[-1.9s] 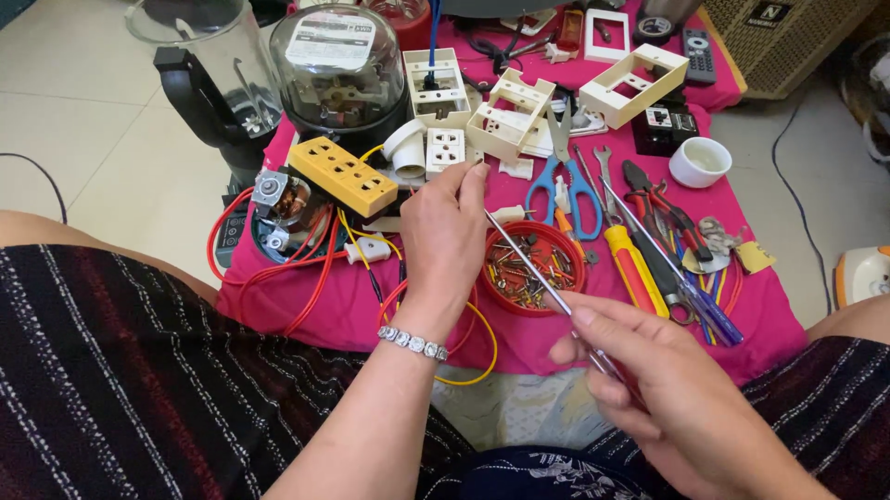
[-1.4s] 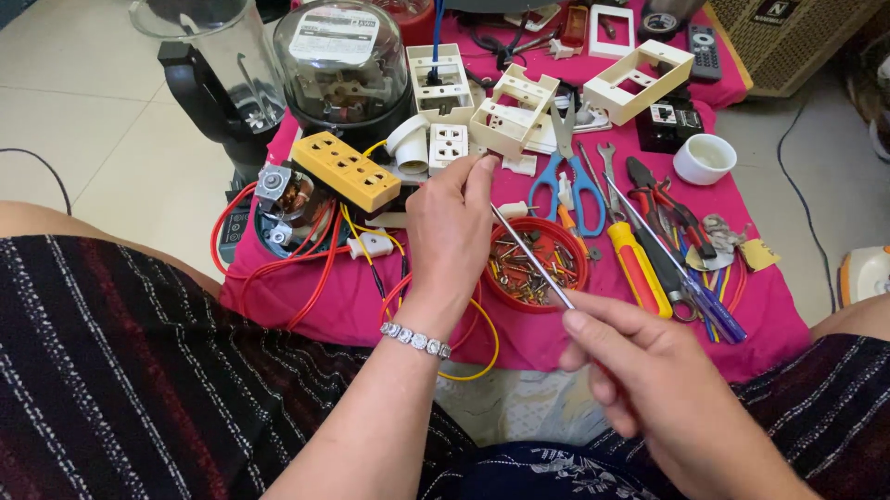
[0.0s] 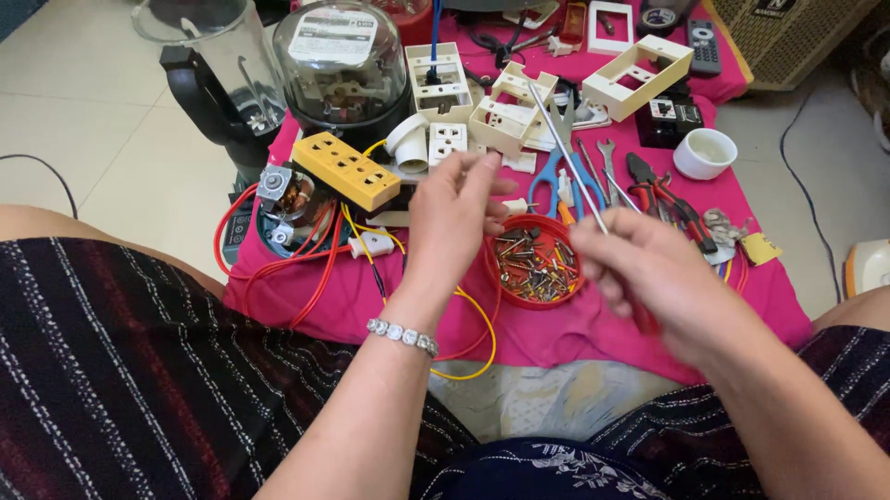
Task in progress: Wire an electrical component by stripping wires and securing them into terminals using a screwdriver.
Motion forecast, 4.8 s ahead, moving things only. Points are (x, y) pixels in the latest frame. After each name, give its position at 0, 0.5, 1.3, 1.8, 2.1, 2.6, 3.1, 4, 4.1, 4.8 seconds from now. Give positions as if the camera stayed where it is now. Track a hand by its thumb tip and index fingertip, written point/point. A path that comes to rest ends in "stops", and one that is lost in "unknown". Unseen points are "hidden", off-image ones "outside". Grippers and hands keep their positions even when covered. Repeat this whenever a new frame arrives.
red-handled screwdriver: (595, 215) (584, 175) (594, 192) (615, 179) (618, 177) (593, 226) (606, 218) (593, 222) (602, 219) (605, 214)
short red wire: (492, 328) (505, 357) (510, 348) (517, 348) (501, 350) (503, 345) (494, 370) (475, 379) (475, 378) (490, 372)
brass plug prong with screw: (496, 157) (551, 218) (558, 222) (571, 208) (528, 188) (464, 158) (469, 187) (460, 194) (461, 196) (463, 202)
left hand: (491, 161)/(501, 170) (556, 243)/(546, 226) (545, 251)/(546, 239) (550, 231)/(530, 231) (522, 252)/(528, 240) (505, 212)/(478, 194) (482, 206)/(472, 214) (493, 241)/(497, 249) (494, 243)/(497, 252) (546, 258)/(549, 248)
right hand: (577, 233)/(590, 261) (561, 203)/(560, 212) (571, 200)/(571, 214) (587, 184)/(586, 201) (588, 182)/(584, 200) (584, 253)/(576, 258) (577, 260)/(593, 254) (561, 268)/(581, 240) (569, 262)/(589, 234) (593, 243)/(591, 236)

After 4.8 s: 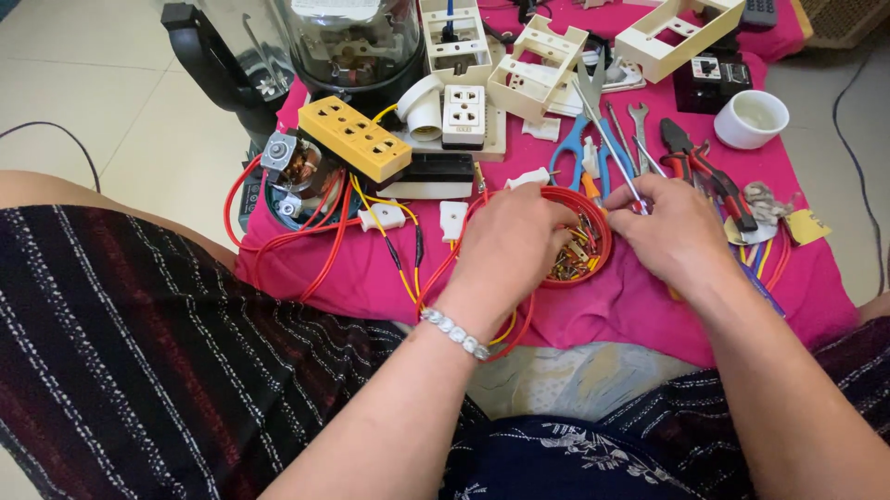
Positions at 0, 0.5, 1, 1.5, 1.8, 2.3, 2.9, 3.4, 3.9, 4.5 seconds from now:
red-handled screwdriver: (633, 189) (631, 189) (634, 179) (588, 245) (589, 247) (588, 241) (583, 240) (580, 247) (580, 250) (572, 251)
brass plug prong with screw: hidden hidden (551, 169) (471, 130) (477, 135) (467, 124) (482, 129) (488, 128) stops
left hand: (567, 235)/(570, 225) (567, 241)/(566, 235) (540, 184)/(548, 172) (440, 126)/(463, 130) (452, 135)/(466, 142) (450, 133)/(465, 137) (459, 133)/(471, 135) (466, 135)/(476, 133) stops
right hand: (618, 219)/(616, 213) (611, 223)/(609, 210) (616, 221)/(615, 201) (600, 287)/(578, 237) (598, 286)/(575, 238) (598, 283)/(578, 235) (595, 282)/(575, 234) (606, 258)/(567, 242) (607, 247)/(563, 248) (586, 282)/(567, 268)

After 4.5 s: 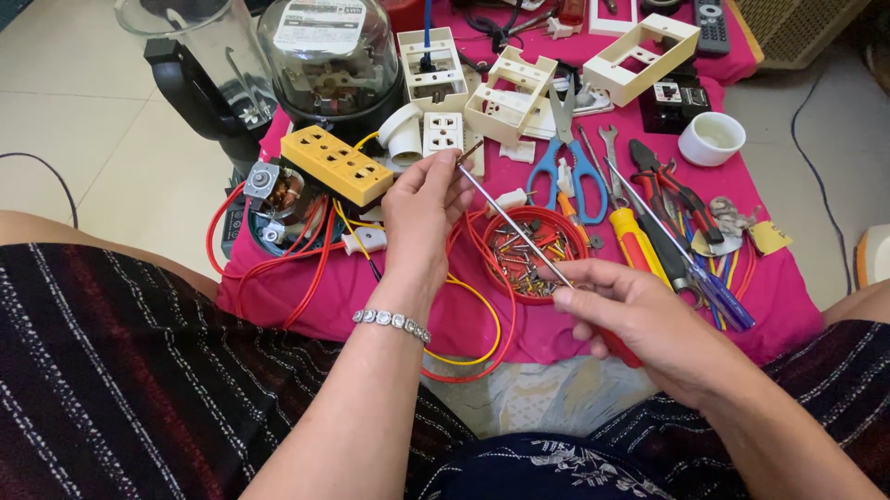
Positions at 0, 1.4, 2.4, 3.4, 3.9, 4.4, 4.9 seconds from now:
red-handled screwdriver: (551, 267) (584, 278) (600, 289) (608, 284) (608, 283) (611, 237) (602, 239)
brass plug prong with screw: (470, 151) (511, 158) (520, 172) (527, 180) (526, 175) (480, 157) (512, 156)
left hand: (445, 156)/(457, 152) (494, 169)/(501, 166) (509, 185)/(513, 177) (513, 187)/(517, 182) (508, 187)/(512, 181) (474, 163)/(473, 164) (493, 161)/(498, 160)
right hand: (565, 297)/(547, 283) (587, 281)/(573, 278) (587, 285)/(576, 286) (598, 277)/(590, 269) (596, 284)/(592, 272) (612, 224)/(611, 209) (571, 187)/(567, 169)

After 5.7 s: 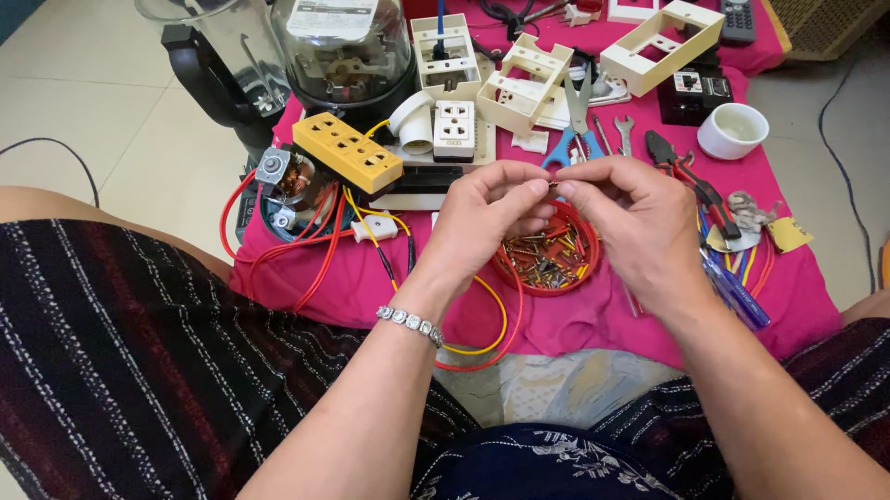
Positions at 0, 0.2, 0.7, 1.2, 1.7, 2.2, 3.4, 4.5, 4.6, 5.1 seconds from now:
red-handled screwdriver: (616, 236) (616, 236) (624, 209) (589, 275) (587, 268) (586, 270) (592, 272) (613, 281) (614, 283) (634, 243)
brass plug prong with screw: (553, 185) (520, 162) (499, 157) (478, 146) (491, 146) (495, 149) (517, 155) (535, 165) (534, 163) (505, 149)
left hand: (541, 184)/(546, 173) (497, 165)/(502, 164) (479, 166)/(483, 162) (457, 161)/(462, 157) (475, 154)/(475, 155) (477, 155)/(478, 159) (502, 164)/(500, 161) (523, 177)/(519, 172) (522, 178)/(517, 172) (488, 159)/(490, 157)
right hand: (562, 189)/(559, 174) (627, 206)/(632, 210) (632, 221)/(638, 237) (598, 284)/(579, 291) (593, 275)/(574, 263) (590, 276)/(574, 264) (586, 275)/(581, 267) (593, 268)/(591, 255) (593, 272)/(593, 253) (625, 224)/(622, 203)

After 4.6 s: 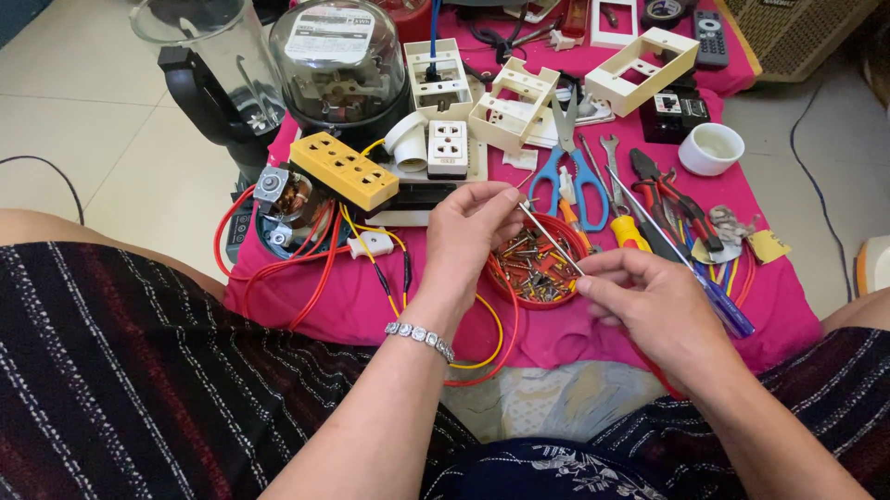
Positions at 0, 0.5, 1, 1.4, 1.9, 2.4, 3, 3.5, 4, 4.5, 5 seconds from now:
red-handled screwdriver: (605, 299) (623, 261) (594, 248) stops
short red wire: (484, 378) (484, 378) (484, 378) (484, 378) (484, 378) (484, 378) (484, 378) (486, 376) (485, 369) (464, 362) (402, 302)
brass plug prong with screw: hidden hidden hidden hidden hidden hidden hidden (465, 201) (479, 159) (518, 164) (547, 161)
brass plug prong with screw: (526, 181) (497, 168) (542, 192) (544, 192) (545, 200) (549, 203) (569, 175) (567, 181) (567, 180) stops
left hand: (514, 195)/(509, 189) (481, 177)/(483, 174) (520, 192)/(522, 188) (530, 192)/(534, 191) (531, 197)/(538, 196) (538, 211)/(544, 203) (479, 199)/(484, 192) (484, 221)/(463, 237) (500, 207)/(479, 187) (507, 187)/(511, 187) (526, 194)/(524, 191)
right hand: (583, 285)/(583, 267) (613, 239)/(610, 219) (593, 206)/(593, 195) (552, 190)/(549, 179) (549, 198)/(548, 196) (550, 199)/(558, 197) (584, 181)/(589, 180) (576, 187)/(586, 188) (580, 184)/(587, 185) stops

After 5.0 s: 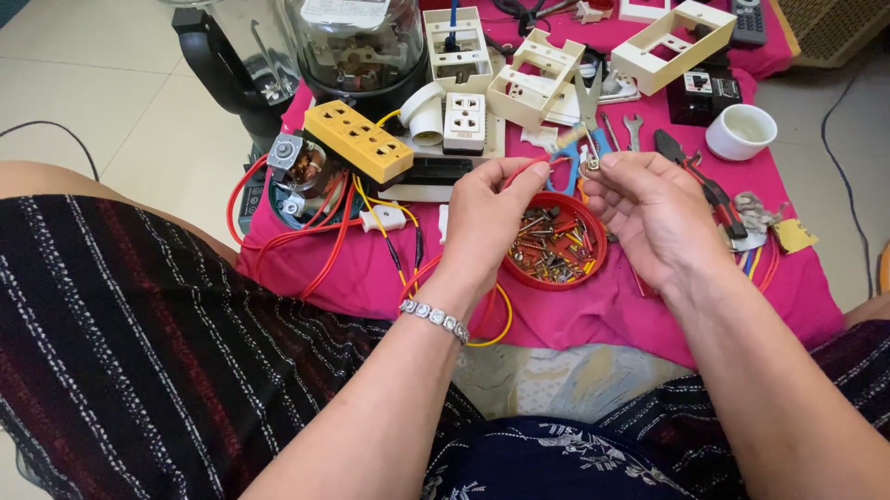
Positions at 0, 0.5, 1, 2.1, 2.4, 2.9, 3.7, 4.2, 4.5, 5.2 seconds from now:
short red wire: (414, 278) (405, 294) (403, 294) (400, 297) (402, 296) (402, 297) (493, 324) (495, 332) (499, 338) (496, 340)
brass plug prong with screw: (569, 139) (533, 121) (542, 121) (552, 127) (541, 125) (546, 129) (542, 144) (540, 144) stops
brass plug prong with screw: (592, 154) (586, 159) (585, 159) (583, 159) (580, 161) (581, 163) (571, 177) (568, 178) stops
left hand: (546, 173)/(543, 170) (555, 174)/(550, 174) (552, 180)/(545, 179) (558, 186)/(551, 183) (553, 183)/(546, 185) (562, 182)/(553, 184) (555, 192)/(560, 180) (558, 185)/(564, 176) (560, 186)/(563, 173) (553, 195)/(556, 181)
right hand: (602, 159)/(612, 161) (600, 161)/(606, 163) (599, 160)/(606, 164) (597, 164)/(605, 166) (592, 162)/(600, 167) (594, 159)/(595, 163) (587, 166)/(582, 172) (585, 166)/(581, 176) (585, 166)/(580, 170) (578, 171)/(576, 176)

